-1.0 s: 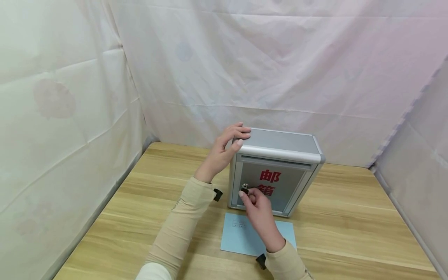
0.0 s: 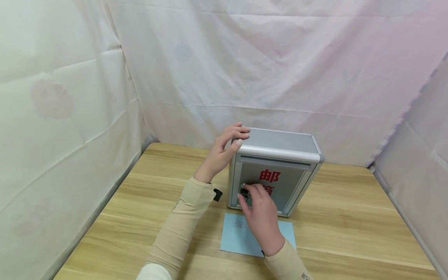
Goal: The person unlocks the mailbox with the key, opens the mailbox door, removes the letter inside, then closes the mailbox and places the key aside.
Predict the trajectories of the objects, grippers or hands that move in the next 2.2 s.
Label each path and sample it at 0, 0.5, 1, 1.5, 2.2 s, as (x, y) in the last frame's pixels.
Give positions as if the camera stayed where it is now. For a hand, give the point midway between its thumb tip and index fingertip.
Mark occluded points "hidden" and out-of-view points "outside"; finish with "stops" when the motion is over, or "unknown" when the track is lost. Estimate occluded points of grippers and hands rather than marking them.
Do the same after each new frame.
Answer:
bunch of black-headed keys: (244, 193) (245, 193) (251, 207) (285, 221) (304, 231)
right hand: (241, 193) (241, 194) (246, 207) (282, 222) (301, 234)

